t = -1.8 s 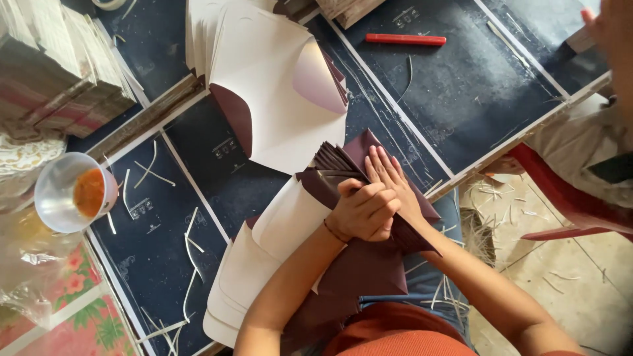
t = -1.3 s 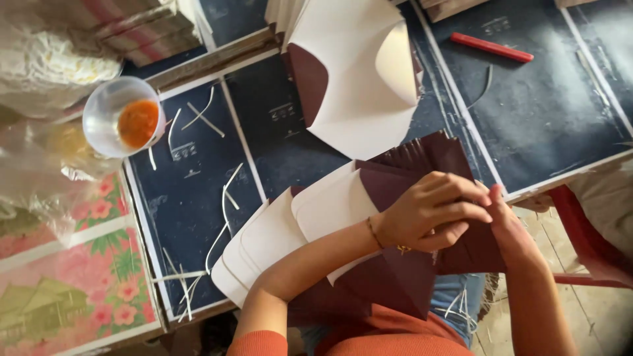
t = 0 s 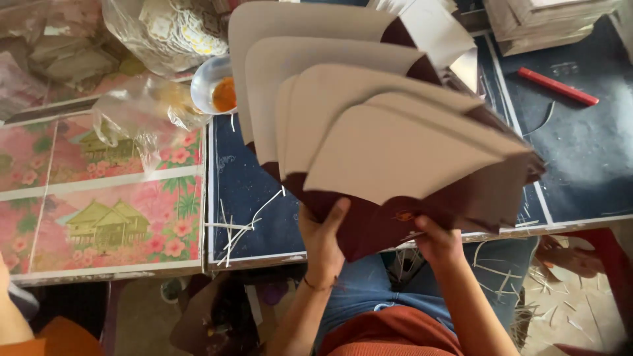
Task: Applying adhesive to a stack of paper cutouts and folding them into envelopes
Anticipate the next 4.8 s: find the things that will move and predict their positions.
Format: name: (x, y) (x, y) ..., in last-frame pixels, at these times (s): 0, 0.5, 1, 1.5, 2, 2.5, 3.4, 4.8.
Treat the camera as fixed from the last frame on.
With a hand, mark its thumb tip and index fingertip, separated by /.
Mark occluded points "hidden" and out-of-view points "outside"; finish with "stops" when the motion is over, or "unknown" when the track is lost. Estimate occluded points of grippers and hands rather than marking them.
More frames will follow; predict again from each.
stack of folded maroon envelopes: (381, 148) (333, 202) (325, 153) (329, 180) (325, 195) (345, 193) (352, 194) (330, 189)
left hand: (357, 194)/(335, 185) (293, 212)/(275, 192) (293, 170)/(269, 129) (304, 217)/(294, 193) (302, 226)/(289, 187) (314, 213)/(280, 183) (308, 224)/(293, 192) (314, 235)/(294, 227)
right hand: (415, 222)/(428, 198) (390, 217)/(429, 136) (362, 154)/(380, 145) (367, 199)/(393, 162) (369, 220)/(381, 161) (379, 212)/(385, 187) (384, 213)/(395, 184) (346, 191)/(359, 151)

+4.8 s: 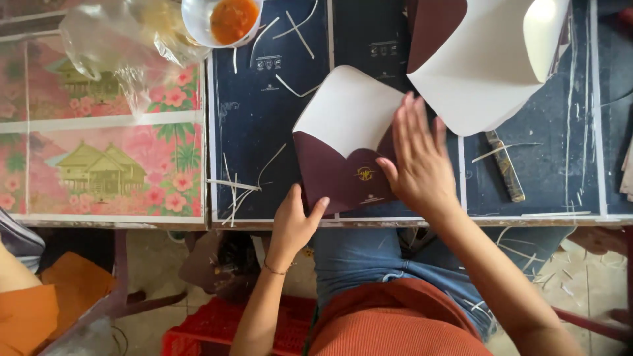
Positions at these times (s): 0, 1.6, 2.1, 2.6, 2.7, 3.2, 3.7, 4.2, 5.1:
stack of folded maroon envelopes: (351, 148) (363, 128) (183, 320) outside outside hidden hidden hidden hidden
stack of unfolded white and maroon cutouts: (487, 49) (487, 49) (487, 49) (487, 49) (487, 49) (487, 49) outside outside (483, 89)
worn metal cutter tool: (505, 166) (505, 166) hidden hidden hidden (543, 90) hidden hidden (605, 120)
left hand: (329, 200)/(306, 188) (319, 179)/(318, 172) outside outside outside (336, 61)/(322, 35) outside (409, 37)/(364, 12) (421, 143)/(416, 40)
right hand: (373, 157)/(397, 109) (411, 131)/(420, 102) unknown

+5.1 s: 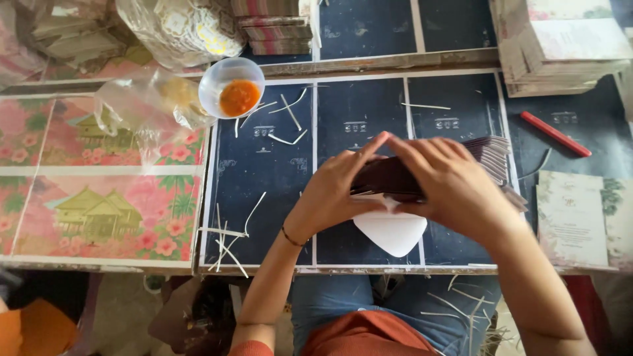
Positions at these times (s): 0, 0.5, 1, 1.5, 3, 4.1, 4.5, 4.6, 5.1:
stack of unfolded white and maroon cutouts: (420, 178) (447, 182) (438, 181) (429, 179) (408, 166) (408, 174) (406, 180) (407, 180) (413, 188)
single maroon envelope cutout: hidden hidden hidden hidden hidden (398, 221) (397, 239) (398, 242) (401, 253)
left hand: (390, 208)/(381, 136) (385, 172)/(378, 111) (372, 229)/(358, 128) (371, 206)/(364, 134) (373, 214)/(360, 119) (369, 190)/(372, 131) (365, 180)/(373, 137) (363, 178)/(373, 137) (361, 169)/(379, 149)
right hand: (397, 215)/(396, 137) (465, 183)/(486, 160) (447, 258)/(490, 149) (432, 236)/(474, 149) (398, 210)/(415, 205) (412, 228)/(398, 224) (398, 252)/(388, 245) (394, 259)/(386, 249) (396, 286)/(383, 273)

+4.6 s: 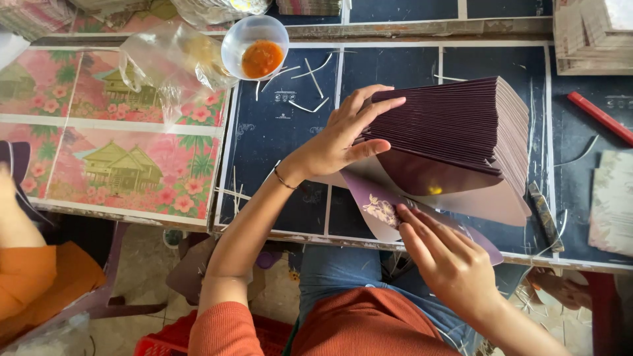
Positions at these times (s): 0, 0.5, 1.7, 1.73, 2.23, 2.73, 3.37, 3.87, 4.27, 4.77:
stack of unfolded white and maroon cutouts: (440, 138) (442, 147) (446, 157) (445, 155) (445, 150) (442, 148) (441, 147) (445, 172) (443, 175) (446, 148)
single maroon envelope cutout: (415, 218) (417, 230) (419, 189) (418, 187) (413, 190) (391, 203) (408, 238) (416, 167) (423, 115) hidden
left hand: (385, 148)/(401, 105) (385, 137)/(406, 118) (395, 197)/(395, 105) (396, 196)/(395, 104) (390, 150)/(397, 99) (386, 136)/(400, 100) (387, 157)/(400, 96) (386, 173)/(397, 136) (391, 182)/(392, 137) (407, 176)/(398, 78)
right hand: (409, 234)/(402, 224) (408, 262)/(396, 247) (415, 187)/(428, 170) (410, 190)/(428, 167) (407, 198)/(412, 178) (398, 207)/(388, 204) (415, 252)/(392, 236) unknown

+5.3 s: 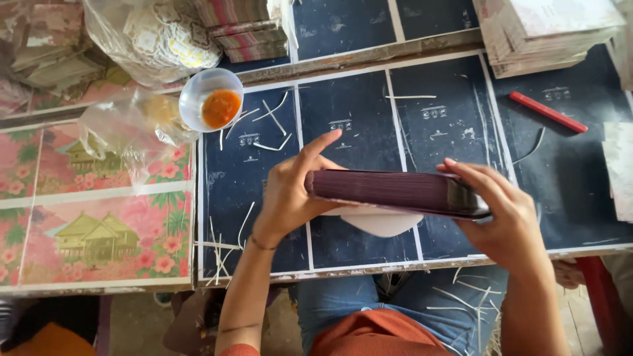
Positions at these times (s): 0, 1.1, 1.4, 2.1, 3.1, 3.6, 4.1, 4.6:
stack of unfolded white and maroon cutouts: (394, 195) (386, 181) (391, 167) (391, 172) (406, 188) (404, 181) (404, 176) (408, 191)
single maroon envelope cutout: hidden hidden hidden (365, 228) (347, 245) (358, 261) (401, 300) (479, 64)
left hand: (356, 203)/(332, 133) (356, 207)/(324, 134) (355, 194)/(328, 127) (349, 215)/(336, 130) (336, 187)/(370, 156) (337, 173)/(366, 148) (342, 171)/(366, 136) (365, 199)/(368, 159)
right hand: (457, 211)/(450, 160) (423, 207)/(449, 145) (403, 201)/(404, 181) (413, 247)/(381, 232) (390, 270)/(368, 253) (406, 290)/(378, 269) (480, 253)/(443, 223) (538, 59)/(533, 35)

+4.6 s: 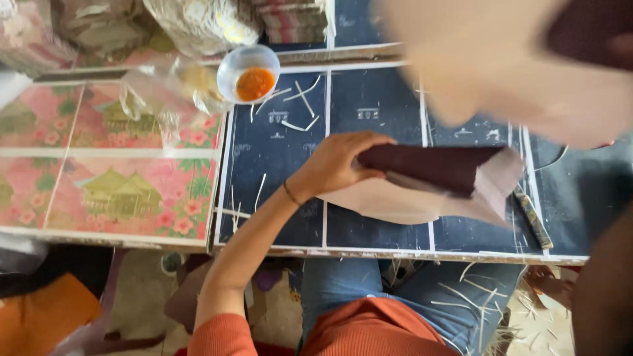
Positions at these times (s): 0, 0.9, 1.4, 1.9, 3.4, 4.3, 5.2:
stack of unfolded white and maroon cutouts: (430, 176) (429, 149) (432, 155) (427, 157) (389, 134) (402, 160) (402, 72)
single maroon envelope cutout: (514, 64) (566, 157) hidden hidden hidden hidden hidden
left hand: (386, 180)/(395, 141) (397, 146)/(393, 105) (366, 196)/(391, 111) (401, 185)/(396, 92) (387, 42)/(385, 44) (401, 105)/(395, 98) (413, 79)/(405, 64)
right hand: (574, 63)/(572, 40) (563, 46)/outside (460, 205)/(415, 173) (463, 188)/(497, 98) (420, 124)/(426, 129) (383, 181)/(407, 145) (402, 106)/(405, 84)

